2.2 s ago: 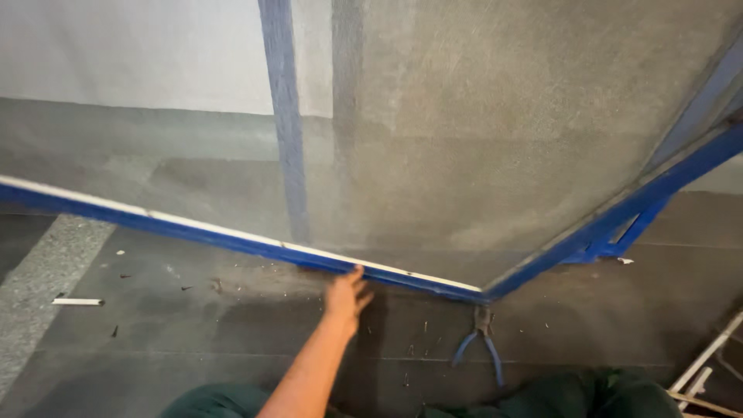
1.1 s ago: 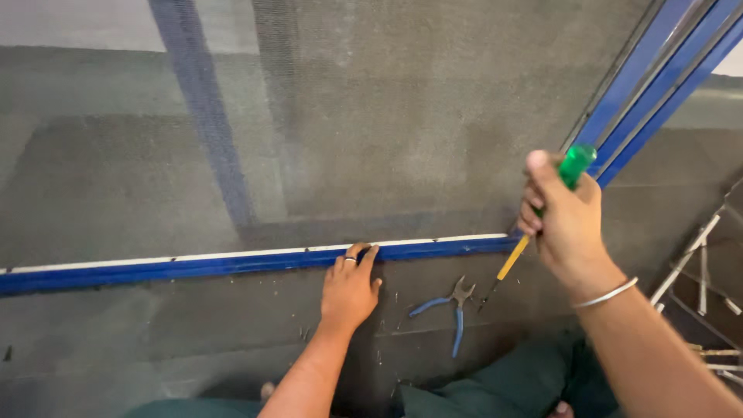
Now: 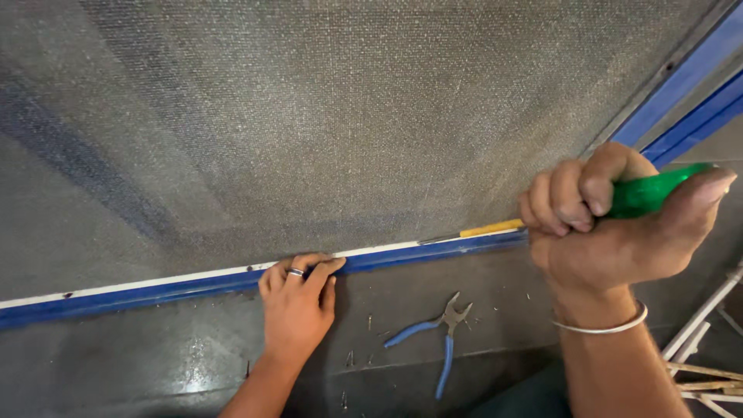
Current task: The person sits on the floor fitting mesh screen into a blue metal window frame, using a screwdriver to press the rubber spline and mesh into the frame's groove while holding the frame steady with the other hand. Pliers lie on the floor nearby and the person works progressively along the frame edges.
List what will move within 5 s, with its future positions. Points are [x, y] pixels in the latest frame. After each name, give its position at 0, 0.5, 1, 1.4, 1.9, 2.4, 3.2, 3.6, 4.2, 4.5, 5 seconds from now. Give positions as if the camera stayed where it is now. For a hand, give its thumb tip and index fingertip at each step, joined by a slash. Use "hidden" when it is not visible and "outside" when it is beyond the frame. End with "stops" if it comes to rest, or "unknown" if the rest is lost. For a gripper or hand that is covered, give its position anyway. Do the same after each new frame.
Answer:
green-handled screwdriver with yellow shaft: [557, 217] [535, 190] [492, 206] [521, 164] [464, 179] [503, 181] [515, 184] [504, 212] [510, 182] [505, 158] [516, 158]
left hand: [332, 280]/[339, 261] [333, 279]/[339, 259] [335, 274]/[341, 253] [337, 271]/[342, 251] [341, 270]/[343, 251] [345, 265]/[344, 248] [344, 270]/[341, 248] stops
right hand: outside/[606, 224] [696, 140]/[570, 197] [618, 117]/[523, 210] [651, 55]/[610, 66] [510, 95]/[512, 75] [602, 80]/[570, 119] [621, 49]/[584, 123] [600, 99]/[560, 182] [612, 77]/[579, 139] [616, 31]/[578, 105] [609, 17]/[574, 93]

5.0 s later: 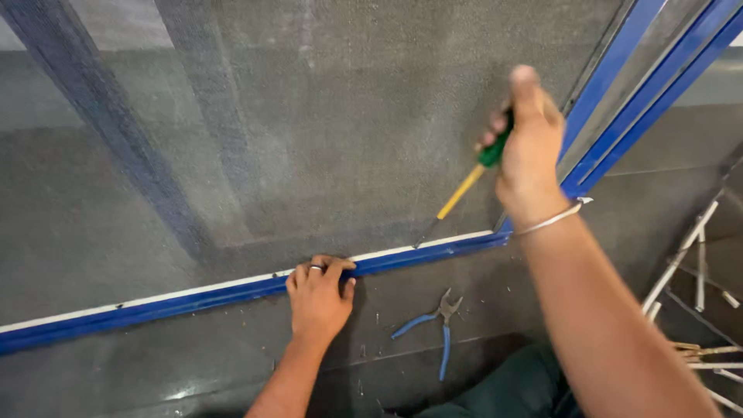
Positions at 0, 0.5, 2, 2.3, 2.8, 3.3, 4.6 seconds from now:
green-handled screwdriver with yellow shaft: [478, 171] [485, 172] [479, 166] [449, 188] [478, 180] [479, 181] [468, 191]
right hand: [522, 78]/[510, 125] [527, 81]/[513, 116] [520, 63]/[516, 103] [483, 88]/[479, 125] [551, 86]/[520, 127] [544, 79]/[517, 121] [508, 113]/[514, 155]

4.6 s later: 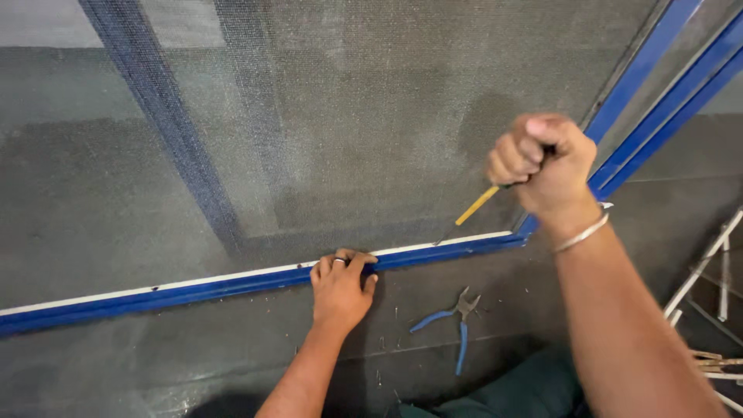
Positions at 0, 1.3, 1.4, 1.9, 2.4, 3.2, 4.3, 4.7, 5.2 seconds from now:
green-handled screwdriver with yellow shaft: [496, 188] [488, 194] [465, 199] [464, 191] [481, 188] [481, 182] [485, 175] [518, 188] [453, 181]
left hand: [373, 279]/[372, 259] [372, 279]/[370, 258] [372, 280]/[370, 259] [371, 279]/[370, 259] [373, 279]/[372, 259] [422, 223]/[410, 189] [500, 109]/[496, 135] [533, 168]/[556, 167] [463, 100]/[475, 116]
right hand: [539, 113]/[543, 155] [514, 103]/[502, 142] [460, 137]/[472, 168] [478, 109]/[496, 147] [513, 100]/[522, 140] [476, 172]/[477, 167] [515, 186]/[501, 186] stops

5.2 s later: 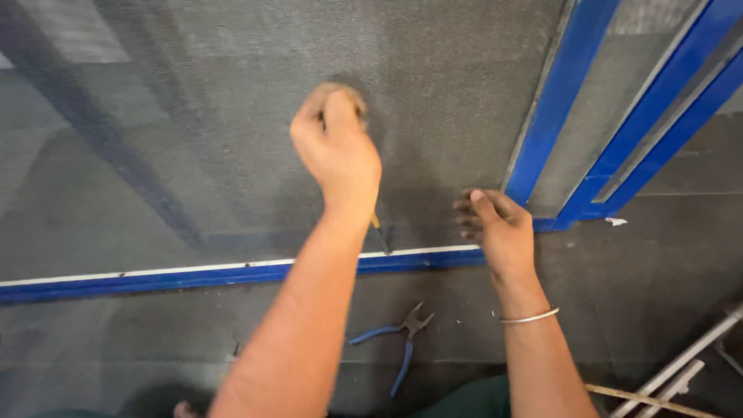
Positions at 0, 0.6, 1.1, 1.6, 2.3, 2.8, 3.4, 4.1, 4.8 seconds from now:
green-handled screwdriver with yellow shaft: [362, 186] [389, 188] [392, 192] [383, 190] [366, 188] [379, 196] [352, 199] [118, 286] [99, 244]
left hand: [368, 100]/[384, 116] [410, 91]/[388, 146] [417, 120]/[437, 112] [409, 161]/[409, 142] [401, 139]/[350, 124] [398, 180]/[387, 138] [367, 195]/[361, 175] [133, 280]/[114, 264] [28, 197]/[81, 228]
right hand: [477, 192]/[465, 195] [479, 192]/[466, 195] [477, 192]/[465, 195] [472, 192]/[459, 196] [453, 197]/[443, 201] [442, 206]/[434, 207] [401, 253]/[404, 245] [415, 239]/[422, 231] [422, 267]/[426, 257]

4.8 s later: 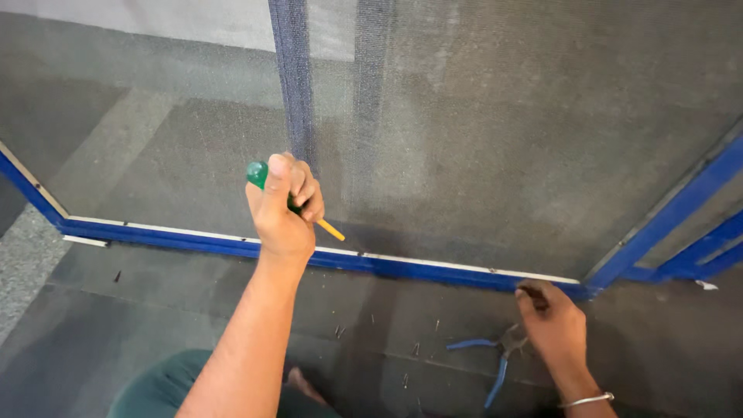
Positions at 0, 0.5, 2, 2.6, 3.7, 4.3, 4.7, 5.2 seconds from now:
green-handled screwdriver with yellow shaft: [304, 211] [301, 211] [367, 187] [350, 188] [385, 202] [385, 191] [356, 189] [381, 188]
left hand: [274, 160]/[287, 194] [273, 162]/[285, 194] [372, 124]/[379, 140] [365, 116]/[368, 142] [414, 165]/[375, 182] [426, 132]/[402, 158] [359, 98]/[359, 131] [408, 118]/[384, 150]
right hand: [519, 292]/[522, 284] [515, 293]/[519, 286] [508, 288]/[510, 282] [503, 282]/[504, 276] [497, 285]/[496, 280] stops

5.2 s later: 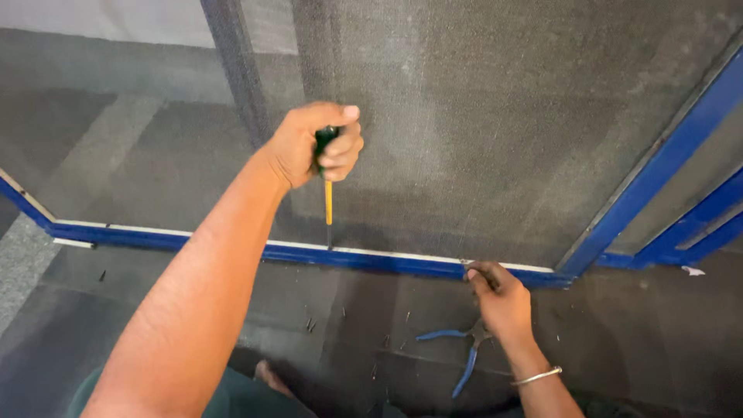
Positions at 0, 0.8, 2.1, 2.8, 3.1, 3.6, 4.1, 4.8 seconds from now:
green-handled screwdriver with yellow shaft: [327, 181] [319, 187] [323, 189] [302, 188] [313, 186] [299, 185] [312, 187] [293, 192]
left hand: [348, 110]/[328, 143] [341, 161]/[372, 153] [318, 156]/[338, 142] [311, 143]/[308, 113] [321, 164]/[320, 144] [325, 135]/[285, 139] [309, 163]/[328, 140] [312, 136]/[294, 162]

